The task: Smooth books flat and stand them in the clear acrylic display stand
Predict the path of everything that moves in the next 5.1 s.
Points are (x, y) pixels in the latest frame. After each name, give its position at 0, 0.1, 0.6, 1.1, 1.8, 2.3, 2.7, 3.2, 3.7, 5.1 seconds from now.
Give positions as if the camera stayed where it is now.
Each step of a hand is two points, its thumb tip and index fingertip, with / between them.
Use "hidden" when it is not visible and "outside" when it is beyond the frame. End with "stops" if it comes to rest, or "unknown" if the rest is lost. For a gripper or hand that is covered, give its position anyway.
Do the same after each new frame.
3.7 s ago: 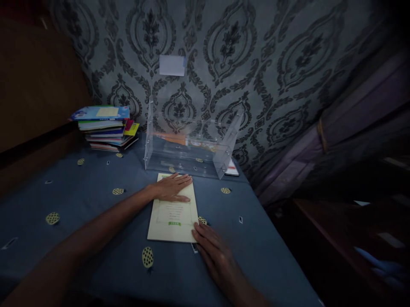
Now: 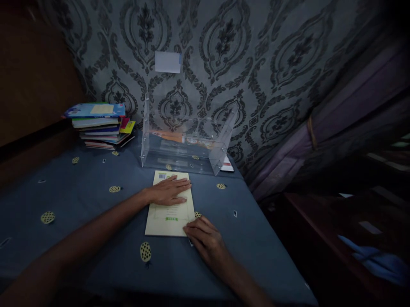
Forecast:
left hand: (187, 201)/(193, 187) (186, 203)/(193, 189) (187, 220)/(197, 205) (190, 255)/(204, 228) (169, 291)/(191, 249) (143, 275)/(161, 233) (152, 212)/(163, 195) (158, 186)/(164, 175) (159, 186)/(163, 175) (198, 265)/(213, 232)
right hand: (189, 232)/(180, 231) (189, 232)/(181, 231) (188, 235)/(180, 233) (199, 226)/(192, 227) (195, 228)/(186, 224) (184, 235)/(176, 232) (165, 233)/(157, 227) (165, 196)/(162, 184) (184, 184)/(182, 174) (183, 186)/(181, 175)

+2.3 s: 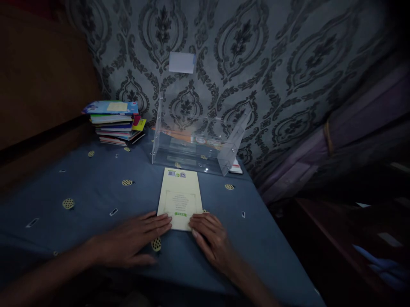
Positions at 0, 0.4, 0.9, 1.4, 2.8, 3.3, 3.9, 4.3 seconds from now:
left hand: (155, 263)/(173, 225) (163, 206)/(173, 191) (168, 182)/(173, 173) (169, 182)/(173, 173) (207, 259)/(222, 230) (204, 256)/(213, 245) (196, 231)/(204, 211) (178, 236)/(186, 203)
right hand: (194, 230)/(186, 226) (176, 226)/(168, 220) (174, 192)/(172, 181) (193, 182)/(191, 173) (192, 184)/(190, 173) (195, 205)/(190, 190) (198, 227)/(192, 206) (198, 239)/(193, 215)

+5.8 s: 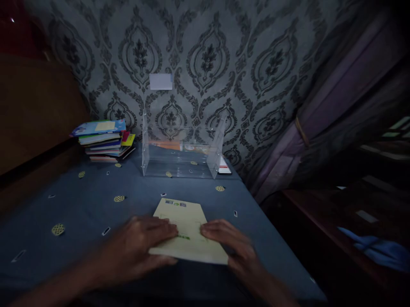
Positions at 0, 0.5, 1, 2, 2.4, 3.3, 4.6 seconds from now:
cream and green illustrated book: (184, 230) (186, 181) (181, 200) (177, 205) stops
left hand: (171, 262)/(183, 233) (167, 183)/(172, 183) (167, 197)/(162, 206) (159, 188)/(163, 182) (160, 189)/(164, 182) (166, 185)/(173, 181) (196, 241)/(212, 236)
right hand: (211, 250)/(200, 234) (197, 196)/(191, 196) (194, 203)/(201, 216) (172, 191)/(167, 183) (188, 186)/(182, 179) stops

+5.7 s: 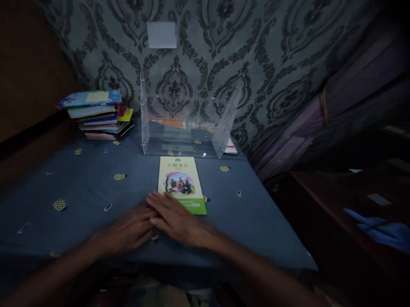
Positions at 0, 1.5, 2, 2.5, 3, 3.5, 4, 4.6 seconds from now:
left hand: (156, 228)/(173, 220) (167, 170)/(172, 164) (166, 170)/(172, 165) (167, 170)/(172, 165) (166, 170)/(172, 165) (166, 170)/(172, 164) (176, 172)/(180, 162) (190, 215)/(208, 210)
right hand: (152, 217)/(146, 197) (188, 202)/(182, 185) (189, 165)/(186, 159) stops

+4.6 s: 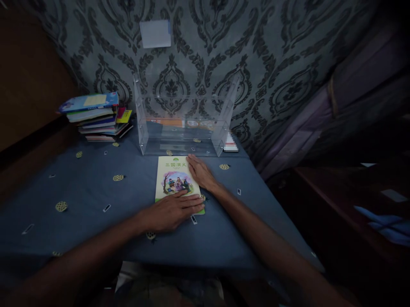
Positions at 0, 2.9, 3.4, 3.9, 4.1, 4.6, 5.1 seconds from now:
cream and green illustrated book: (177, 183) hidden (222, 47) (219, 56) (218, 57) (220, 54) (222, 50)

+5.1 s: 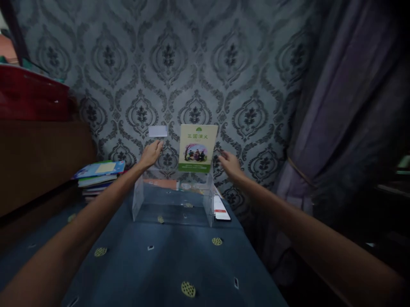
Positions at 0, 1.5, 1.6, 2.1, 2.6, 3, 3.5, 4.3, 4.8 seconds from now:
blue book with pale yellow panel: (101, 169) (100, 151) (93, 152) (114, 288) (150, 278) stops
left hand: (161, 143)/(162, 149) (99, 151)/(100, 154) (86, 151)/(91, 152) outside outside (132, 244)/(139, 235) (134, 243)/(140, 235) (134, 243)/(141, 235) (142, 245)/(149, 234)
right hand: (219, 157)/(216, 153) (144, 255)/(140, 260) (143, 251)/(139, 256) (142, 250)/(140, 246) (174, 284)/(169, 273) (139, 257)/(132, 244) (164, 244)/(161, 233) stops

